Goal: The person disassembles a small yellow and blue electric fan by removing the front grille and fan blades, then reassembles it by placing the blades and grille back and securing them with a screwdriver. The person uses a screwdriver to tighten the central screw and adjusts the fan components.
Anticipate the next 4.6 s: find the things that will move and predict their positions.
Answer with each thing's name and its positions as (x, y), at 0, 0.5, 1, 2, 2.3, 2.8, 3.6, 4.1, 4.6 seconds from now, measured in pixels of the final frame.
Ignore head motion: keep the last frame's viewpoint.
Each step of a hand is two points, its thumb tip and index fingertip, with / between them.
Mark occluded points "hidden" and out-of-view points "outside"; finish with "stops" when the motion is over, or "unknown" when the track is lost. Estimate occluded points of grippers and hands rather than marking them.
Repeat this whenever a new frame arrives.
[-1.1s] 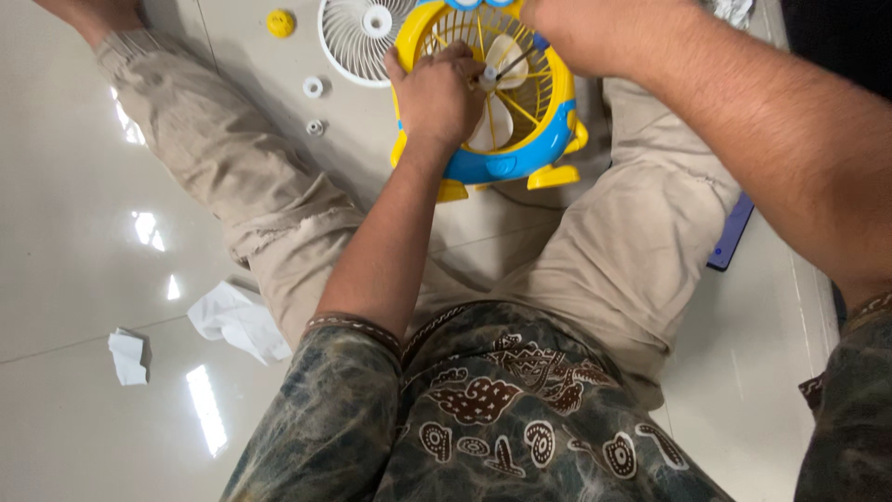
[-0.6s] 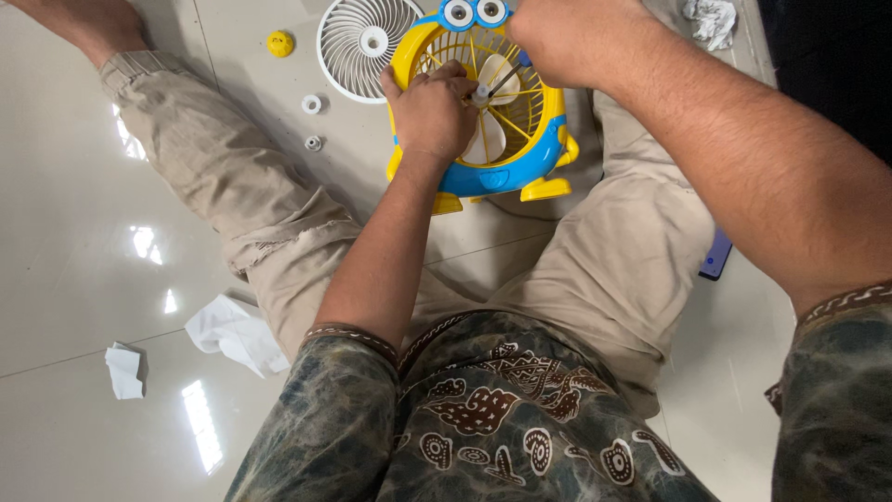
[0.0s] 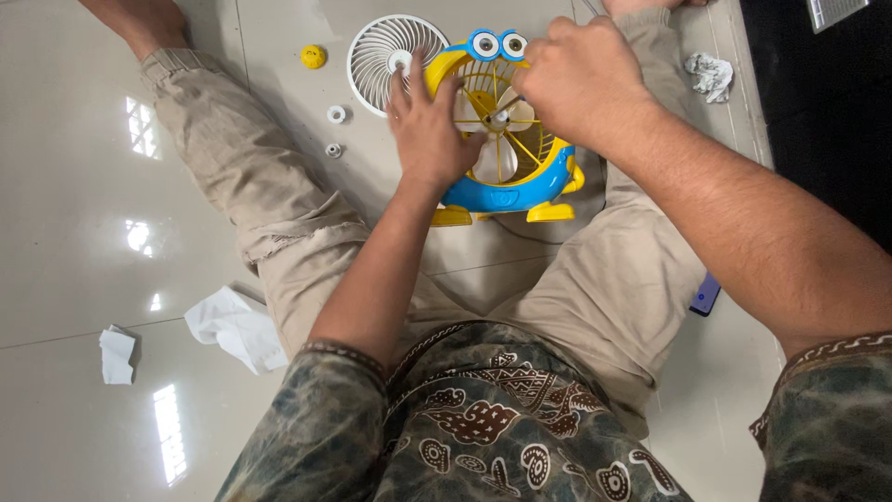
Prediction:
yellow and blue electric fan: (499, 125) (491, 124) (489, 125) (485, 125) (485, 125) (483, 129) (486, 137) (492, 154) (496, 148)
blue-handled screwdriver: (519, 98) (511, 93) (510, 95) (493, 104) (574, 50) (575, 133) (584, 119) stops
left hand: (480, 142)/(459, 85) (470, 160)/(445, 117) (468, 160)/(444, 117) (464, 161)/(443, 120) (462, 162)/(439, 123) (458, 165)/(428, 123) (443, 168)/(402, 151) (412, 153)/(408, 150) (418, 149)/(407, 142)
right hand: (550, 95)/(544, 90) (540, 87)/(535, 82) (541, 85)/(532, 82) (520, 86)/(519, 82) (595, 68)/(605, 51) (567, 151)/(573, 152) (537, 162)/(578, 106) (594, 156)/(603, 132) (572, 151)/(591, 122)

